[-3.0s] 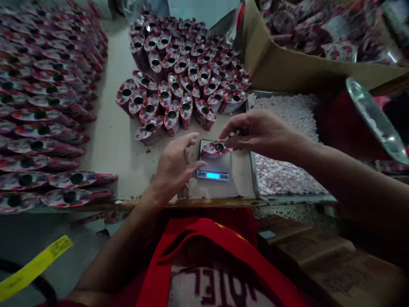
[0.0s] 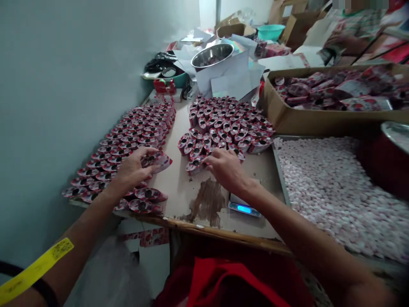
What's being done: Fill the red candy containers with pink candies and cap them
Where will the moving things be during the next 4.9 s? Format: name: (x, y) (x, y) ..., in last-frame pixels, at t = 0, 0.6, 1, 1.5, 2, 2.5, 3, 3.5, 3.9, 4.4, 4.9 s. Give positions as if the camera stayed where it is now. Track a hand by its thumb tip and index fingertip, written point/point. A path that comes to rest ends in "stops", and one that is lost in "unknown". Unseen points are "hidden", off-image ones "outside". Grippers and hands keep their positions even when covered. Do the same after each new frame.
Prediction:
red candy container: (157, 161) (154, 185) stops
red candy container: (197, 165) (213, 181) (247, 186) (247, 186) (247, 186) (247, 186) (247, 186) (247, 186) (247, 186) (253, 186) (161, 167)
left hand: (164, 164)/(159, 153) (161, 184)/(165, 179) (181, 192)/(185, 184) (203, 188)/(206, 184) (198, 187)/(202, 187) (225, 194)/(229, 189) (218, 192)/(221, 188) (217, 190)/(219, 186) (228, 190)/(230, 185) (255, 194)/(254, 178) (166, 168)/(168, 162)
right hand: (211, 164)/(207, 164) (221, 182)/(220, 190) (254, 191)/(255, 194) (283, 181)/(284, 183) (303, 197)/(302, 195) (311, 187)/(304, 185) (250, 182)/(246, 184) (300, 173)/(302, 169) (294, 179)/(298, 178) (270, 172)/(268, 166) (255, 157)/(252, 157)

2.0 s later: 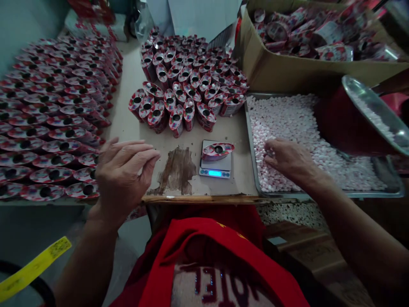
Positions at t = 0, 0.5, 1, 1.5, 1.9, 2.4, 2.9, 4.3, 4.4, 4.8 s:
red candy container: (217, 151) (217, 151) (217, 151) (217, 151) (217, 151) (224, 150) (105, 139) (103, 146) stops
left hand: (157, 158)/(162, 157) (194, 162)/(198, 156) (186, 160)/(189, 156) (184, 159)/(187, 155) (196, 157)/(199, 151) (225, 157)/(224, 142) (110, 139)/(114, 131) (168, 166)/(173, 156) (174, 165)/(179, 154) (182, 164)/(188, 152)
right hand: (267, 156)/(267, 154) (275, 145)/(269, 144) (219, 145)/(216, 148) (269, 132)/(270, 127) (263, 137)/(266, 136) (241, 131)/(239, 125) (225, 115)/(223, 117) (275, 149)/(275, 140) (284, 156)/(281, 140) (250, 138)/(249, 138)

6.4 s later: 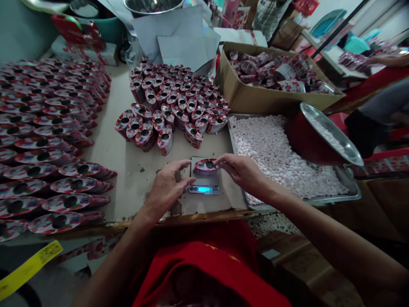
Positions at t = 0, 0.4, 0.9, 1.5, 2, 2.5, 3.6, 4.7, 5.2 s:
left hand: (193, 177)/(191, 162) (187, 176)/(185, 163) (191, 175)/(187, 161) (186, 177)/(182, 161) (185, 179)/(182, 162) (189, 179)/(184, 161) (197, 177)/(193, 159) (195, 175)/(192, 156) (195, 177)/(194, 155)
right hand: (221, 163)/(215, 164) (217, 160)/(209, 160) (219, 164)/(219, 165) (216, 163)/(213, 164) (212, 162)/(210, 163) (212, 163)/(201, 159) (213, 160)/(213, 151) (249, 156)/(247, 159) (234, 140)/(235, 143)

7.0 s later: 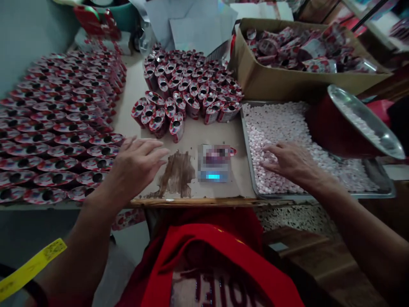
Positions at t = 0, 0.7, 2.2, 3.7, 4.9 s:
red candy container: (219, 153) (219, 153) (220, 153) (223, 154) (115, 127)
left hand: (163, 161)/(171, 157) (191, 156)/(197, 147) (225, 160)/(220, 147) (227, 153)/(226, 150) (124, 126)/(124, 124)
right hand: (262, 162)/(266, 154) (279, 147)/(279, 145) (261, 145)/(265, 137) (244, 138)/(251, 141) (183, 129)/(184, 131)

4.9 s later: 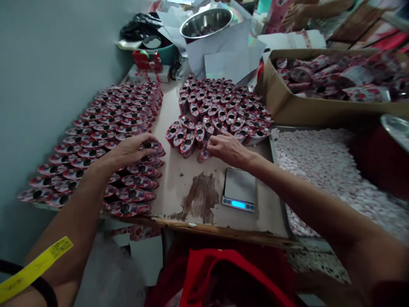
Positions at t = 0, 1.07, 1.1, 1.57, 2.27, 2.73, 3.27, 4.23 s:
red candy container: (205, 151) (245, 178) (245, 178) (245, 178) (242, 172) (150, 125) (153, 139) (153, 139)
red candy container: (242, 136) (242, 136) (242, 136) (242, 136) (242, 136) (236, 137) (244, 181) (244, 179)
left hand: (161, 148)/(159, 144) (211, 176)/(216, 163) (213, 177)/(217, 163) (232, 187)/(232, 163) (237, 173)/(240, 164) (151, 124)/(153, 114) (160, 147)/(160, 138) (237, 193)/(238, 170)
right hand: (211, 151)/(211, 153) (319, 180)/(318, 181) (322, 179)/(320, 180) (276, 177)/(280, 174) (263, 145)/(264, 145) (245, 139)/(244, 142) (257, 186)/(255, 188) (311, 167)/(305, 164)

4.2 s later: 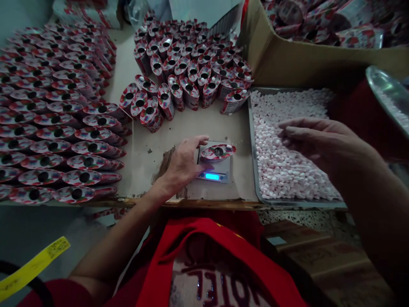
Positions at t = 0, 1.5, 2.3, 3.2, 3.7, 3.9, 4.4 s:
left hand: (211, 166)/(211, 142) (146, 166)/(148, 157) (280, 119)/(289, 122) (164, 145)/(165, 134) (183, 161)/(185, 157) (181, 159)/(182, 162) (215, 144)/(220, 139)
right hand: (284, 132)/(280, 129) (310, 129)/(307, 114) (280, 156)/(277, 156) (223, 148)/(215, 143) (272, 100)/(276, 108) (295, 125)/(301, 120) (235, 142)/(235, 130)

